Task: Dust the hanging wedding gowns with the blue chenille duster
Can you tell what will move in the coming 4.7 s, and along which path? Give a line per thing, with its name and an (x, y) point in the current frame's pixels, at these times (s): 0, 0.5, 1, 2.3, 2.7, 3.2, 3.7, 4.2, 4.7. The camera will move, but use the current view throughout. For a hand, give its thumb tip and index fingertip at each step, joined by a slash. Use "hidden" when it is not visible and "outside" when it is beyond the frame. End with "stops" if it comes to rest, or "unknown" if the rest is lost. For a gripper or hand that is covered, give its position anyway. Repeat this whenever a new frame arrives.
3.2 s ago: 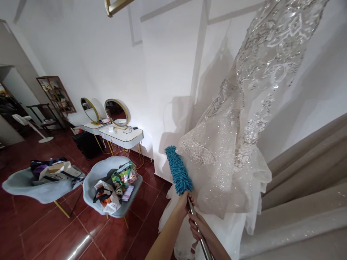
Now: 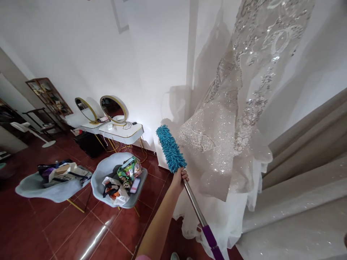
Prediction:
blue chenille duster with metal and purple handle: (177, 163) (174, 162) (174, 161) (175, 166) (175, 165) (171, 162) (168, 157) (171, 158) (174, 167)

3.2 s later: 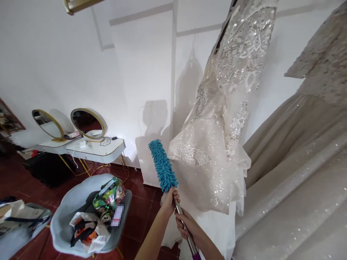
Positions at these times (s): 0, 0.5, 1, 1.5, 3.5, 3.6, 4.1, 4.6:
blue chenille duster with metal and purple handle: (168, 181) (164, 175) (167, 176) (170, 185) (162, 168) (164, 170) (169, 185) (163, 178)
right hand: (172, 211)/(174, 211) (160, 204)/(164, 207) (164, 203)/(169, 207) (168, 211)/(173, 215) (160, 196)/(164, 197) (162, 197)/(166, 199) (167, 209)/(172, 213) (162, 204)/(165, 204)

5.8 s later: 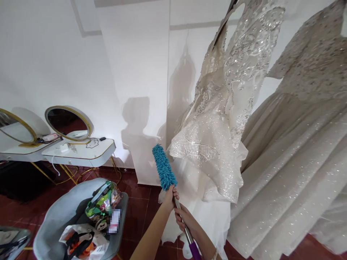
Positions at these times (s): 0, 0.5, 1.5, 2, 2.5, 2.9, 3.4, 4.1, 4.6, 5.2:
blue chenille duster with metal and purple handle: (168, 181) (179, 171) (284, 175) (253, 179) (264, 159) (256, 163) (251, 174) (269, 156) (254, 172) (259, 168)
left hand: (177, 181)/(173, 188) (194, 184)/(186, 195) (306, 186)/(286, 191) (262, 183)/(256, 189) (277, 164)/(267, 170) (267, 165)/(259, 172) (260, 176)/(256, 183) (283, 162)/(272, 167) (264, 175)/(260, 181) (272, 173)/(267, 179)
right hand: (172, 207)/(174, 206) (181, 217)/(178, 201) (298, 214)/(291, 215) (260, 200)/(258, 202) (280, 183)/(271, 185) (271, 185)/(263, 187) (264, 197)/(261, 197) (289, 184)/(283, 187) (271, 196)/(268, 199) (277, 193)/(274, 197)

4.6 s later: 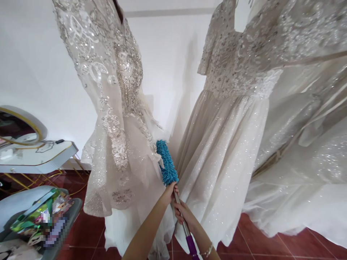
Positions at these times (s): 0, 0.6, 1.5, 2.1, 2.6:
blue chenille duster with metal and purple handle: (170, 176) (174, 172) (170, 174) (173, 166) (169, 159)
left hand: (179, 178)/(175, 185) (184, 176)/(178, 182) (179, 177)/(174, 183) (183, 172)/(178, 178) (179, 164)/(175, 170)
right hand: (172, 201)/(175, 203) (175, 198)/(178, 201) (170, 199)/(174, 202) (174, 196)/(177, 197) (171, 190)/(175, 191)

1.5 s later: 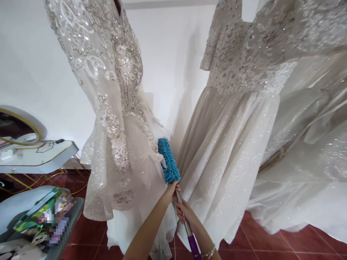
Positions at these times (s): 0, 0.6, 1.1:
blue chenille duster with metal and purple handle: (172, 175) (176, 167) (171, 160)
left hand: (182, 178)/(177, 184) (186, 172)/(181, 179) (182, 164)/(178, 171)
right hand: (173, 201)/(177, 203) (177, 198)/(181, 199) (175, 192)/(178, 193)

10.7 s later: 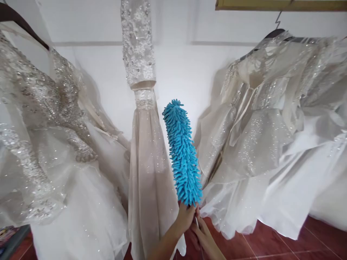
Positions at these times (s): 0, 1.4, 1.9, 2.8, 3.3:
blue chenille duster with metal and purple handle: (188, 188) (178, 139) (176, 149) (179, 135) (176, 152)
left hand: (201, 198)/(195, 210) (187, 141)/(183, 149) (183, 149)/(181, 156) (187, 139)/(185, 145) (183, 154)/(180, 160)
right hand: (189, 220)/(188, 221) (181, 155)/(180, 160) (180, 162)/(184, 167) (184, 152)/(183, 157) (180, 164)/(183, 169)

